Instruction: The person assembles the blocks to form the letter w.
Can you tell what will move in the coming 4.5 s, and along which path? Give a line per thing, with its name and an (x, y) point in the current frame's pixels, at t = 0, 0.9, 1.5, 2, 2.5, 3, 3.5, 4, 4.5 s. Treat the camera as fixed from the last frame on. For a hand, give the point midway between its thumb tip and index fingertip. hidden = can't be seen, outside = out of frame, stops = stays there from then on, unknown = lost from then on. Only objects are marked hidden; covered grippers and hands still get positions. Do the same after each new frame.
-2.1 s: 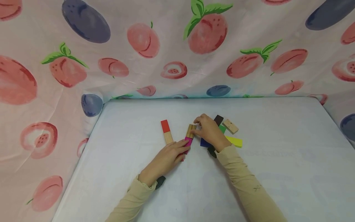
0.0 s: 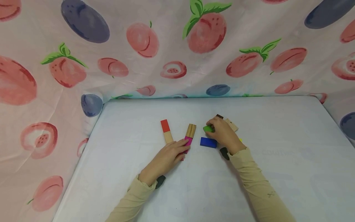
light green square block: (207, 129) (205, 129) (202, 126) (202, 125) (200, 124) stops
right hand: (208, 129) (205, 129) (203, 126) (201, 125) (200, 123) stops

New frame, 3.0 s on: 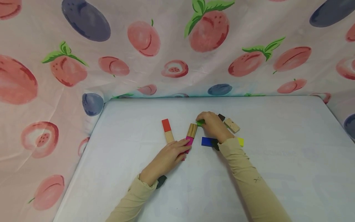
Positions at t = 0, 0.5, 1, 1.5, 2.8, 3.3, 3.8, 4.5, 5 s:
right hand: (200, 123) (200, 123) (199, 123) (199, 123) (204, 131) (206, 137) stops

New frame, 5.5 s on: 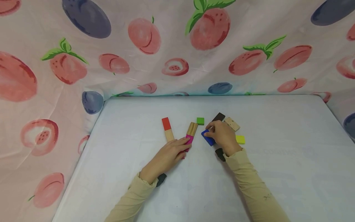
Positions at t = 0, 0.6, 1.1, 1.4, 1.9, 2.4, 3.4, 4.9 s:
right hand: (207, 132) (207, 130) (207, 129) (207, 128) (207, 127) (207, 126) (206, 126) (214, 128)

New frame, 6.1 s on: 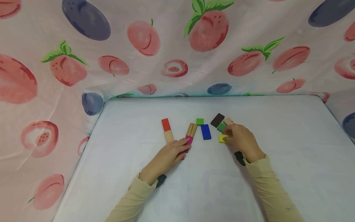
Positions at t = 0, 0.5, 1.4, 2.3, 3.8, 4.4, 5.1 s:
long yellow block: (223, 139) (225, 142) (226, 150) stops
right hand: (224, 137) (224, 138) (222, 139) (223, 132) (218, 122) stops

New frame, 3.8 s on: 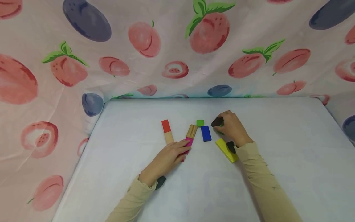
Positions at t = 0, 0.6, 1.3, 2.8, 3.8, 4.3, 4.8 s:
dark brown rectangular block: (217, 121) (217, 122) (217, 123) (211, 139) (210, 150) stops
right hand: (218, 123) (218, 123) (218, 125) (211, 142) (210, 152) stops

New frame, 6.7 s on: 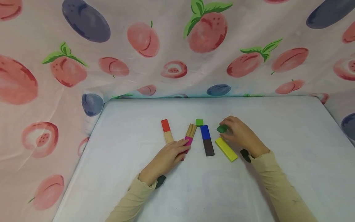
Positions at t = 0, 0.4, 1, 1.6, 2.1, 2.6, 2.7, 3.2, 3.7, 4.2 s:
dark green block: (222, 129) (222, 129) (221, 129) (221, 129) (221, 130) (220, 133) (220, 134) (221, 141) (219, 149) (217, 157)
right hand: (221, 131) (223, 129) (222, 130) (222, 130) (222, 131) (221, 134) (221, 136) (221, 142) (220, 150) (218, 157)

